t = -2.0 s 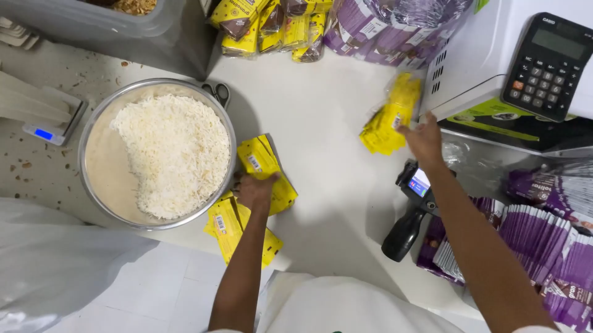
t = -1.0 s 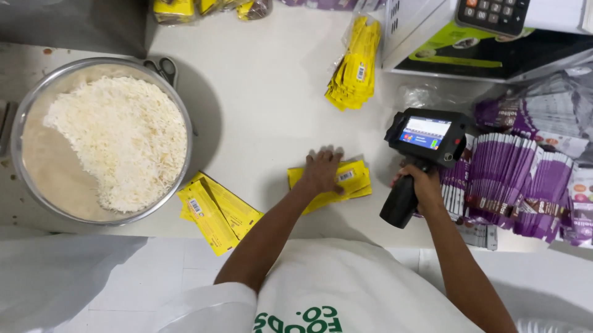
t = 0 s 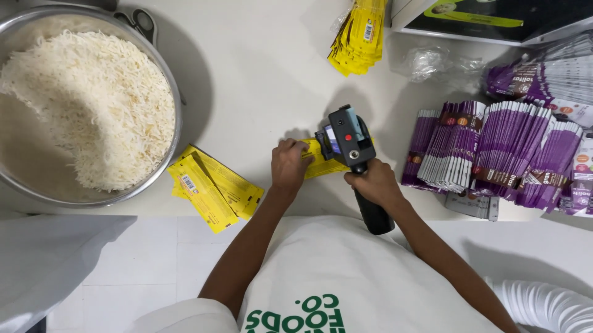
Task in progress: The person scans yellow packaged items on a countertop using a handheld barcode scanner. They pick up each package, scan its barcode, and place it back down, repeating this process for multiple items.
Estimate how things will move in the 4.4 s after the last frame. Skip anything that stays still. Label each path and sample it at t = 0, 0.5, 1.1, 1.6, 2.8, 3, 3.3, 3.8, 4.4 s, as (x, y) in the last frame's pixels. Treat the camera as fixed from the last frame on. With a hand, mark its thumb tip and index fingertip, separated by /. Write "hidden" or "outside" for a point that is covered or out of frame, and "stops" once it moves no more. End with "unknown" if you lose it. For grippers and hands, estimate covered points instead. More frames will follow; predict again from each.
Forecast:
black handheld scanner: (352, 153) (396, 140) (344, 150) (386, 140) (360, 153) (394, 149) (367, 151) (395, 151) (384, 147)
yellow packet: hidden (310, 135) (267, 88) stops
yellow packet: hidden hidden hidden (308, 126) (287, 116) (287, 116) hidden hidden hidden
yellow packet: hidden hidden hidden hidden hidden (332, 150) (289, 109) (289, 109) hidden
yellow packet: hidden hidden hidden hidden hidden hidden hidden (325, 135) (289, 106)
left hand: (312, 157)/(307, 149) (296, 143)/(293, 143) (309, 158)/(306, 150) (283, 137)/(276, 125) (313, 157)/(311, 148) (311, 152)/(308, 149) (312, 152)/(308, 141) (298, 139)/(295, 132) (313, 153)/(312, 144)
right hand: (345, 178)/(354, 180) (378, 166)/(386, 175) (339, 174)/(348, 176) (367, 167)/(376, 175) (348, 179)/(359, 182) (369, 173)/(381, 177) (356, 179)/(363, 186) (373, 175)/(380, 185) (371, 176)/(374, 186)

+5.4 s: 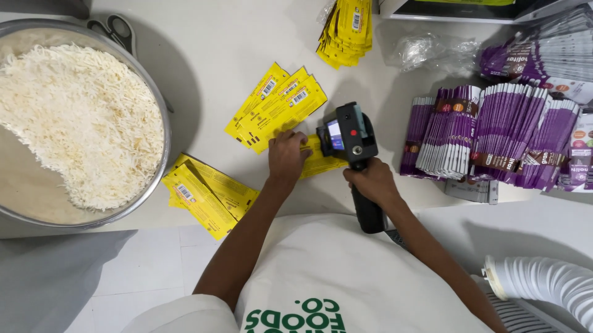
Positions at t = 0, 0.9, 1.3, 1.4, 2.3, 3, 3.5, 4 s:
black handheld scanner: (352, 146) (351, 144) (383, 143) (364, 146) (354, 146) (399, 139) (355, 148) (354, 148)
yellow packet: hidden hidden hidden hidden hidden (325, 133) (283, 112) hidden
left hand: (309, 152)/(305, 144) (309, 153)/(306, 140) (282, 132)/(277, 119) (304, 148)/(299, 139) (310, 151)/(308, 141) (298, 137)/(296, 136) (308, 155)/(303, 149) (309, 151)/(307, 141)
right hand: (342, 176)/(351, 178) (344, 174)/(353, 178) (368, 168)/(374, 179) (355, 173)/(363, 183) (346, 174)/(353, 179) (378, 168)/(392, 169) (349, 174)/(357, 180) (345, 175)/(353, 183)

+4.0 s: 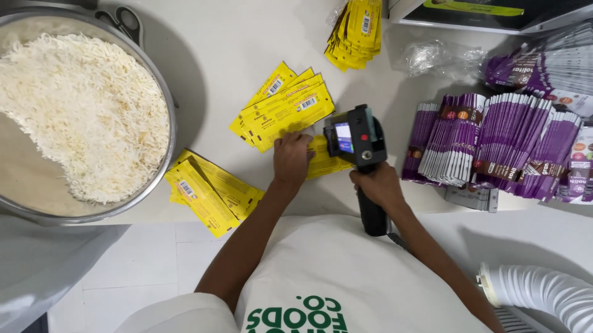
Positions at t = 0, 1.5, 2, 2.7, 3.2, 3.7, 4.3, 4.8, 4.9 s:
black handheld scanner: (359, 150) (382, 147) (367, 150) (365, 148) (354, 152) (352, 154) (357, 149) (396, 143) (400, 142)
left hand: (312, 152)/(311, 141) (309, 156)/(307, 151) (312, 155)/(309, 152) (310, 153)/(307, 147) (313, 156)/(307, 148) (311, 158)/(307, 151) (316, 153)/(312, 141) (311, 149)/(310, 147) (305, 141)/(303, 138)
right hand: (349, 177)/(356, 185) (369, 172)/(376, 182) (359, 176)/(368, 183) (357, 175)/(364, 183) (349, 178)/(357, 184) (347, 179)/(353, 184) (347, 175)/(355, 183) (382, 173)/(381, 170) (386, 173)/(383, 170)

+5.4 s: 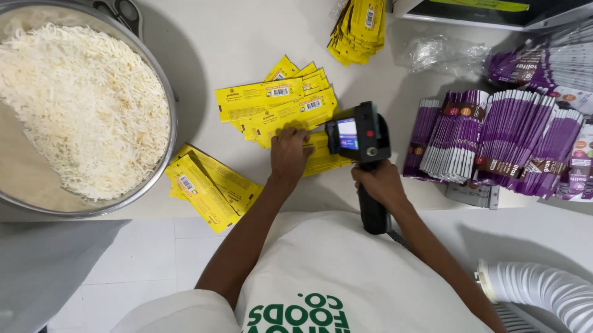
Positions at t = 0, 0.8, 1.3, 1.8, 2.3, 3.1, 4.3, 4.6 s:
black handheld scanner: (361, 146) (355, 146) (390, 140) (381, 139) (353, 148) (364, 146) (404, 137) (408, 137)
left hand: (312, 148)/(307, 141) (312, 150)/(306, 142) (286, 131)/(281, 115) (311, 144)/(310, 141) (312, 152)/(306, 147) (312, 150)/(309, 142) (307, 153)/(303, 145) (306, 149)/(304, 147)
right hand: (350, 172)/(358, 179) (349, 173)/(355, 180) (372, 164)/(378, 177) (368, 167)/(376, 178) (347, 175)/(355, 181) (354, 173)/(362, 179) (388, 164)/(393, 169) (387, 165)/(396, 168)

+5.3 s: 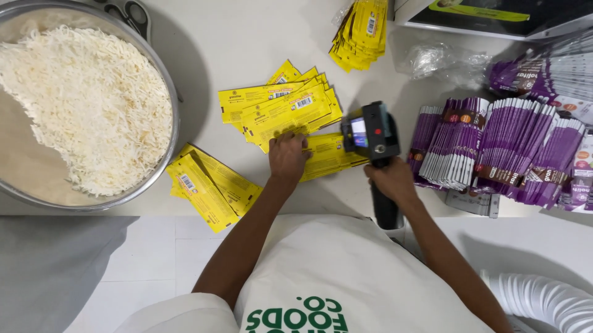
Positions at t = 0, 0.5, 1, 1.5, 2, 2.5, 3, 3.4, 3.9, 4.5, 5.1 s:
black handheld scanner: (373, 144) (407, 145) (368, 150) (395, 143) (393, 148) (371, 147) (353, 153) (400, 143) (356, 153) (376, 148) (352, 154)
yellow packet: hidden hidden hidden (333, 151) (305, 117) (288, 113) hidden hidden hidden hidden hidden
yellow packet: hidden hidden hidden hidden hidden hidden hidden (333, 151) (279, 107) (279, 107) hidden
left hand: (307, 154)/(304, 148) (308, 154)/(303, 148) (309, 152)/(305, 142) (310, 154)/(305, 146) (280, 128)/(275, 118) (309, 158)/(306, 155) stops
right hand: (363, 171)/(371, 175) (385, 169)/(398, 170) (358, 178)/(367, 184) (379, 170)/(384, 176) (375, 175)/(382, 183) (365, 173)/(374, 178) (349, 179)/(357, 182) (383, 169)/(390, 174) (351, 178)/(359, 183) (367, 176)/(375, 180) (349, 180)/(356, 186)

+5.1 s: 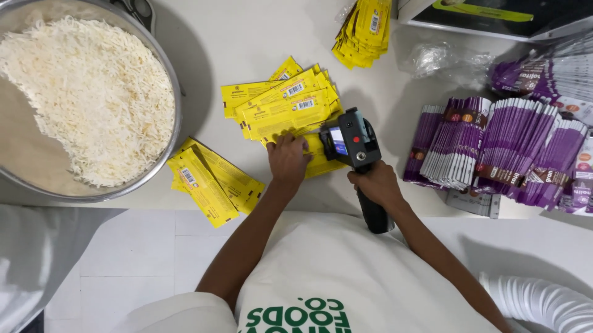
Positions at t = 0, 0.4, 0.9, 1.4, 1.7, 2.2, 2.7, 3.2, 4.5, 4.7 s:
black handheld scanner: (352, 151) (393, 146) (365, 144) (352, 148) (389, 142) (365, 149) (413, 149) (354, 150) (410, 143) (411, 143)
yellow packet: hidden (310, 121) (291, 109) hidden hidden hidden hidden hidden hidden hidden
yellow packet: hidden hidden hidden hidden (332, 147) (317, 116) (324, 127) (293, 113) hidden hidden
loose pile of yellow packets: hidden hidden (280, 103) (280, 103) (280, 103) (280, 103) (280, 103) (280, 103) (282, 98) (269, 88)
left hand: (309, 157)/(304, 150) (286, 132)/(278, 118) (309, 153)/(304, 149) (309, 155)/(304, 146) (308, 152)/(305, 148) (297, 135)/(285, 114) (304, 129)/(297, 123) (313, 155)/(309, 146) (307, 130)/(289, 70) (296, 104)/(285, 45)
right hand: (349, 177)/(356, 183) (375, 170)/(381, 181) (359, 170)/(368, 172) (344, 174)/(352, 179) (373, 168)/(378, 177) (355, 175)/(361, 181) (385, 178)/(399, 176) (351, 177)/(357, 181) (387, 170)/(399, 171) (386, 170)/(398, 171)

